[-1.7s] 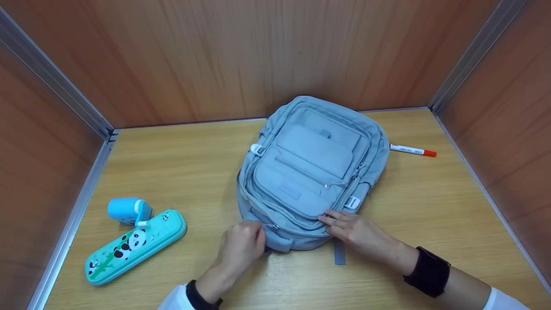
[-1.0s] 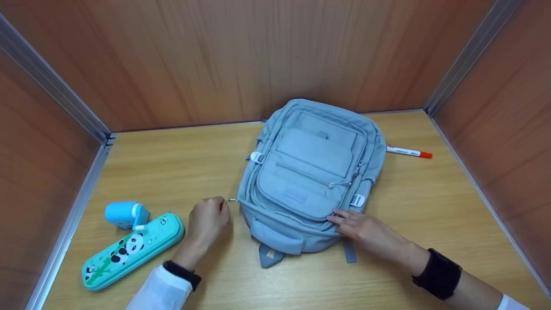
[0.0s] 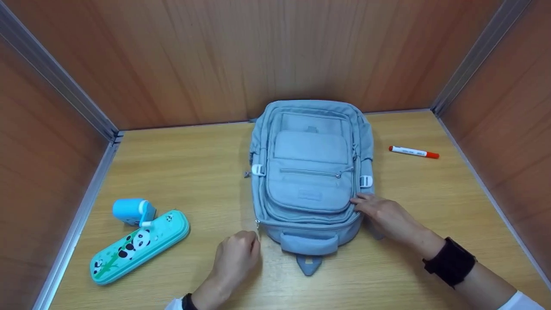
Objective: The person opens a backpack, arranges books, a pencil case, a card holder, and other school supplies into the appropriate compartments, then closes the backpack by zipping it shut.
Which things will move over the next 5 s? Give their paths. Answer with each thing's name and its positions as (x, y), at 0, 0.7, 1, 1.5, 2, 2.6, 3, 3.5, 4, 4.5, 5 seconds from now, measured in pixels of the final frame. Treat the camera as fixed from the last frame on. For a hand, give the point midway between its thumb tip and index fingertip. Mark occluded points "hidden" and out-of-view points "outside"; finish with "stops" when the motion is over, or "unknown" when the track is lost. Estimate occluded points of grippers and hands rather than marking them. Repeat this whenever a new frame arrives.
left hand: (250, 244) (265, 248) (268, 243) (253, 221) (241, 199) (240, 183) (239, 182) (238, 182) (293, 220) (300, 240) unknown
right hand: (357, 213) (353, 207) (318, 228) (317, 233) (320, 235) (320, 237) (320, 237) (319, 238) (319, 235) (313, 242) unknown

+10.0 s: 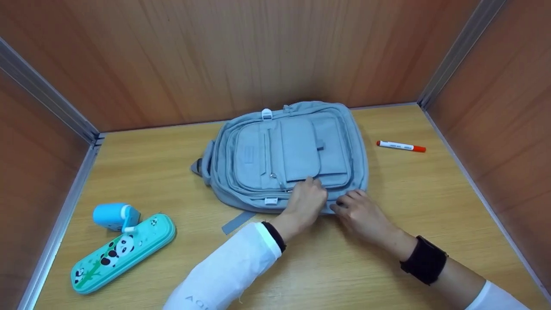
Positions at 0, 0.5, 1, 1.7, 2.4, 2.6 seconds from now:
left hand: (313, 197) (316, 199) (301, 198) (270, 186) (219, 186) unknown

